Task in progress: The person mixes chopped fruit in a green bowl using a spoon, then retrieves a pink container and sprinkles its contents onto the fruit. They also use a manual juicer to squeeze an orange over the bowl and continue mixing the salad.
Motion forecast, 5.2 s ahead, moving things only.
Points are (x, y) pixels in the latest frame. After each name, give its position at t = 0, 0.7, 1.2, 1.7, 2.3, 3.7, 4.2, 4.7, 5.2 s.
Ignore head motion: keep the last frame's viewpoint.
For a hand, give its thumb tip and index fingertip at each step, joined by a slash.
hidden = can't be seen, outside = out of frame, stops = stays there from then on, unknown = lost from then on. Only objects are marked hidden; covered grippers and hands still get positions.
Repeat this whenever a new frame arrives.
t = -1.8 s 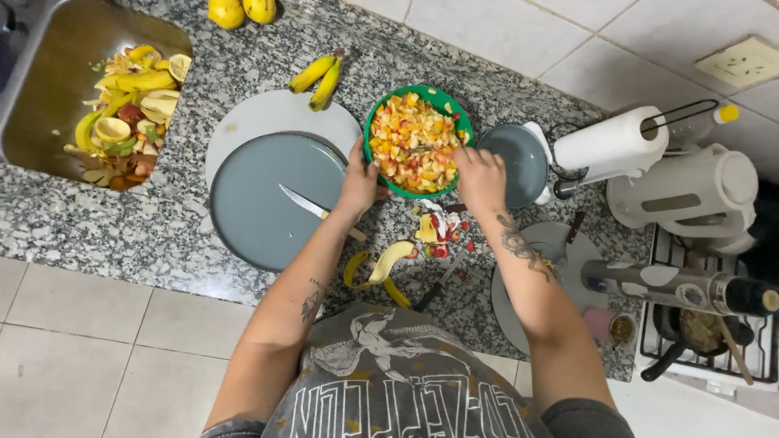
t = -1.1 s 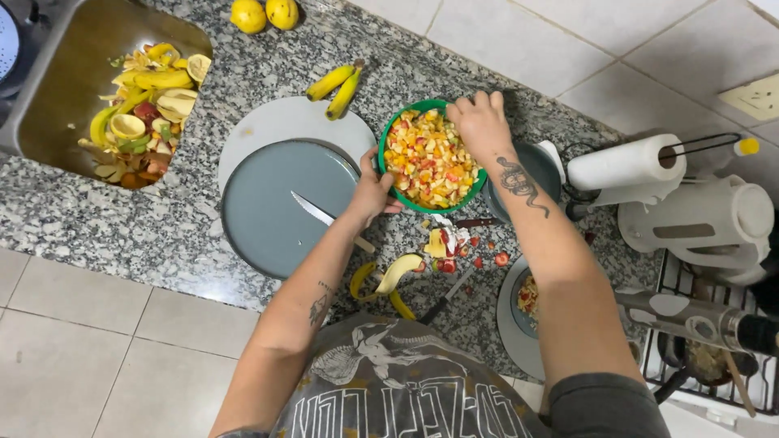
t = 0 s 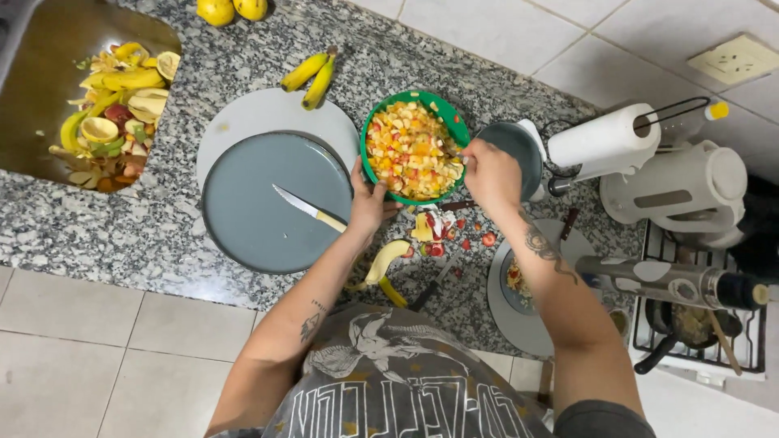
metal spoon: (459, 157) (438, 143) (453, 132) (447, 134) (451, 151) (463, 147) (464, 145) (436, 176) (438, 135)
left hand: (381, 180)/(359, 159) (364, 152)/(360, 134) (363, 151)/(358, 134) (364, 153)/(360, 136) (386, 179)/(370, 162) (375, 166)/(362, 150) stops
right hand: (471, 160)/(463, 156) (450, 143)/(446, 140) (484, 140)/(479, 139) (459, 117)/(461, 118) (457, 156)/(455, 154) (469, 149)/(461, 143) (501, 156)/(489, 155) (448, 178)/(445, 182) (475, 149)/(466, 146)

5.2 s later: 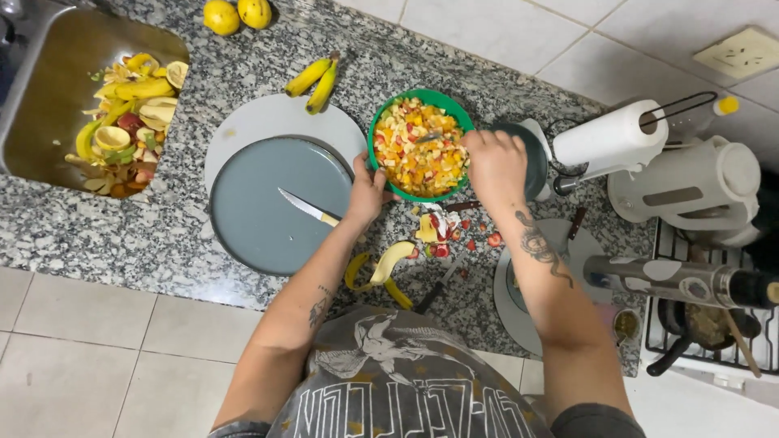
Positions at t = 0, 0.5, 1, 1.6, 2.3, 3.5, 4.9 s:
metal spoon: (441, 136) (450, 141) (418, 140) (404, 166) (438, 145) (455, 184) (455, 137)
right hand: (478, 149)/(468, 146) (477, 153)/(476, 154) (443, 152)/(435, 146) (417, 153)/(419, 157) (462, 142)/(459, 139) (462, 178)/(458, 181) (475, 157)/(474, 155)

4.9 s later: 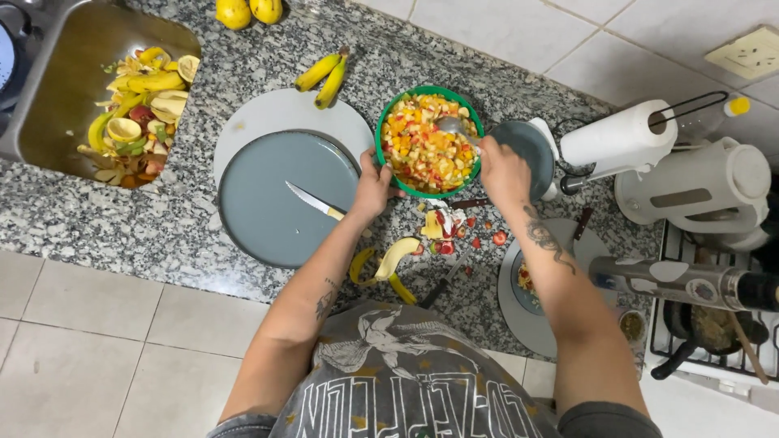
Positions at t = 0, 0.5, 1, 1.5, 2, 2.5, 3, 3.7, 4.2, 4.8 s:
metal spoon: (461, 133) (482, 141) (447, 153) (413, 140) (434, 155) (477, 139) (452, 159) (468, 142) stops
right hand: (481, 153)/(480, 151) (488, 146)/(492, 148) (456, 171)/(458, 170) (425, 165)/(426, 160) (460, 163)/(458, 161) (492, 161)/(491, 161) (465, 180)/(467, 181) (478, 154)/(480, 157) (471, 151)/(467, 152) (488, 162)/(488, 156)

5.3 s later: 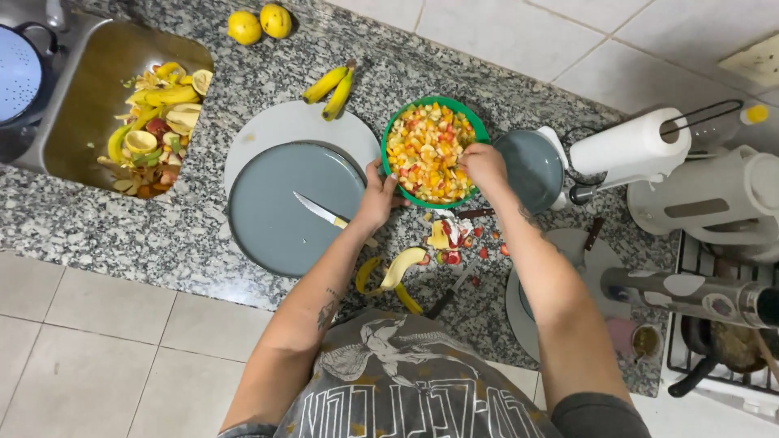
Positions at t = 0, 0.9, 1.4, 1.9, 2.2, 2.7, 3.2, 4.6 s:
metal spoon: (460, 161) (461, 167) (455, 192) (450, 156) (459, 166) (443, 154) (468, 170) (354, 202)
left hand: (392, 173)/(383, 159) (392, 173)/(381, 158) (393, 174)/(382, 157) (395, 176)/(384, 157) (394, 174)/(383, 155) (395, 172)/(385, 155) (389, 210)/(381, 197) (290, 329)/(293, 313)
right hand: (461, 157)/(457, 156) (500, 189)/(495, 187) (470, 204)/(469, 203) (459, 165)/(456, 164) (493, 183)/(487, 181) (465, 186)/(464, 178) (486, 200)/(487, 201) (375, 286)/(380, 265)

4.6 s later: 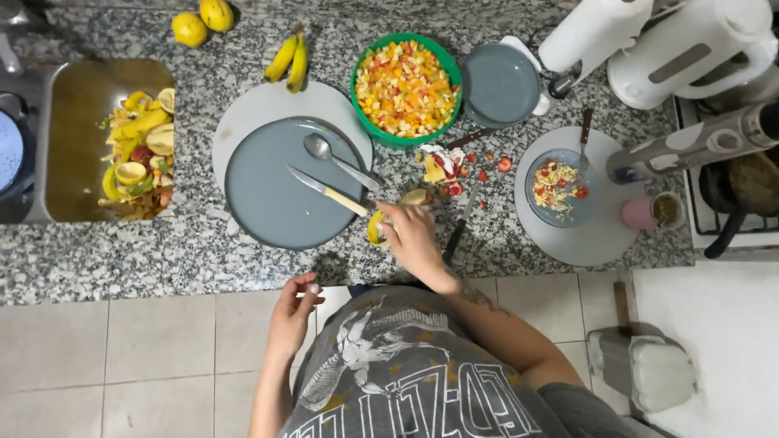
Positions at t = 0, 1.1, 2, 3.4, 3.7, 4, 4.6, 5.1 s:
left hand: (314, 288)/(313, 276) (558, 370)/(560, 333) outside (410, 371)/(407, 372) (406, 384)/(402, 385) (405, 385)/(401, 386) (391, 397)/(388, 396) (390, 364)/(386, 364)
right hand: (380, 225)/(378, 204) (505, 325)/(499, 303) (540, 380)/(529, 387) (565, 162)/(566, 142) (567, 162)/(559, 141) (561, 161)/(559, 141) (727, 205)/(740, 171) outside

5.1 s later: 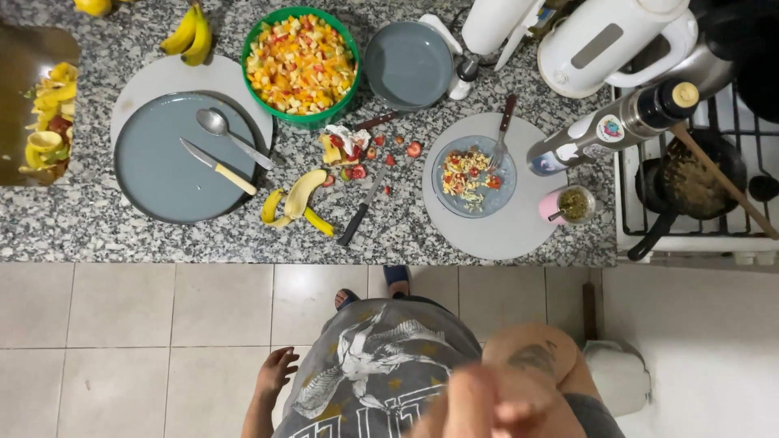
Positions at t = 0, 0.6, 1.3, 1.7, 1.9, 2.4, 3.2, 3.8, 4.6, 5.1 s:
left hand: (290, 351)/(292, 350) (296, 389)/(300, 388) (300, 387)/(305, 386) (297, 381)/(303, 381) (298, 383)/(303, 382) (297, 386)/(303, 386) (296, 389)/(301, 389) (296, 393)/(303, 392) (283, 418)/(287, 417) (286, 424)/(287, 424)
right hand: (508, 409)/outside (481, 163)/(482, 146) (455, 157)/(442, 136) (455, 160)/(445, 138) (457, 156)/(446, 134) (465, 153)/(464, 131) (470, 144)/(504, 124) (388, 194)/(404, 154) unknown

